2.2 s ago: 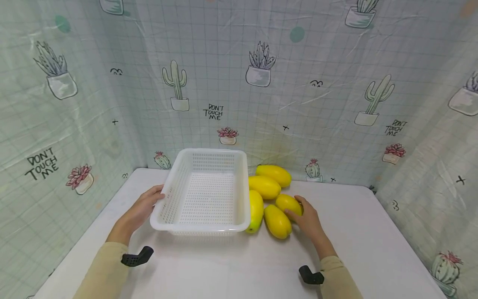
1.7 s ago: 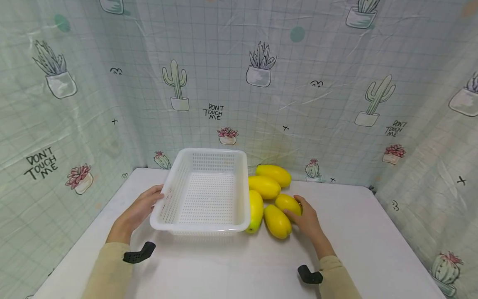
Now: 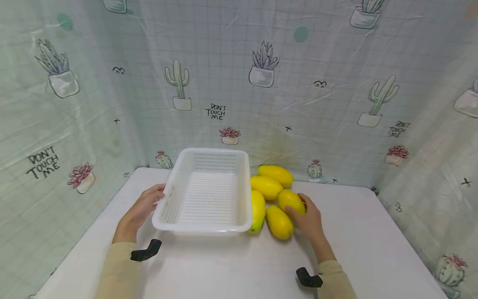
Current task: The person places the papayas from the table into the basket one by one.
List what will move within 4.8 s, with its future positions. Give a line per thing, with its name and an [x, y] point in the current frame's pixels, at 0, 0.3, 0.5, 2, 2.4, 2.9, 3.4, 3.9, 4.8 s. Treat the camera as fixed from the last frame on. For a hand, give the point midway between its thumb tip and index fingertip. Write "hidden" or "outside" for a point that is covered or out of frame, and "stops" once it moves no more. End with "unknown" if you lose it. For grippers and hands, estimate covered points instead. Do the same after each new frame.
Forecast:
yellow papaya: [291, 202] [291, 201] [291, 200] [277, 193] [270, 196] [263, 197] [257, 195] [254, 195] [252, 195]
right hand: [292, 199] [292, 198] [291, 198] [276, 190] [269, 192] [262, 193] stops

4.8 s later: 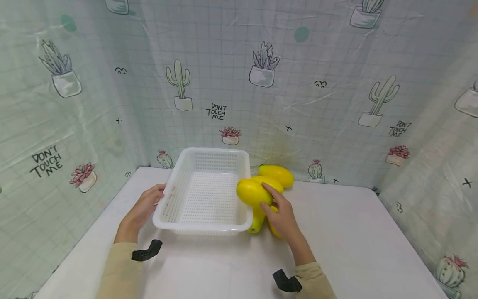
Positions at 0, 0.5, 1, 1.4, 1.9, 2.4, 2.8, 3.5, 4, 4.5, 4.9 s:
yellow papaya: [253, 193] [251, 193] [242, 196] [217, 203] stops
right hand: [260, 193] [258, 194] [257, 193] [263, 191] [265, 192] [269, 193] [271, 194] [273, 198] [274, 199] [275, 201] [275, 204]

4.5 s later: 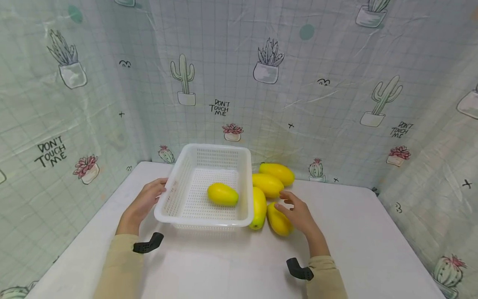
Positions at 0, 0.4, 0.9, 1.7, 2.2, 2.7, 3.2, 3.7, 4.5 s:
yellow papaya: [279, 219] [279, 219] [279, 219] [279, 218] [280, 217] [280, 214] [278, 208] [276, 204] [274, 200]

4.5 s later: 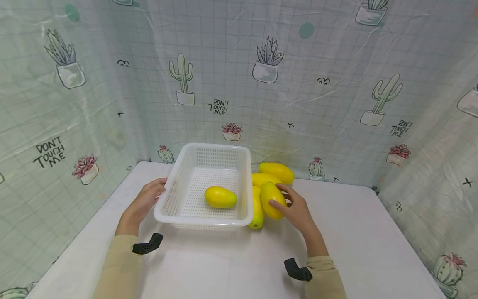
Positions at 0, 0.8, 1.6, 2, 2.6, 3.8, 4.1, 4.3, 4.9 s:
yellow papaya: [273, 201] [271, 199] [266, 198] [264, 198] [263, 199] [258, 198] [257, 200] [256, 200] [253, 197]
right hand: [271, 193] [269, 190] [265, 191] [263, 191] [263, 191] [257, 192] stops

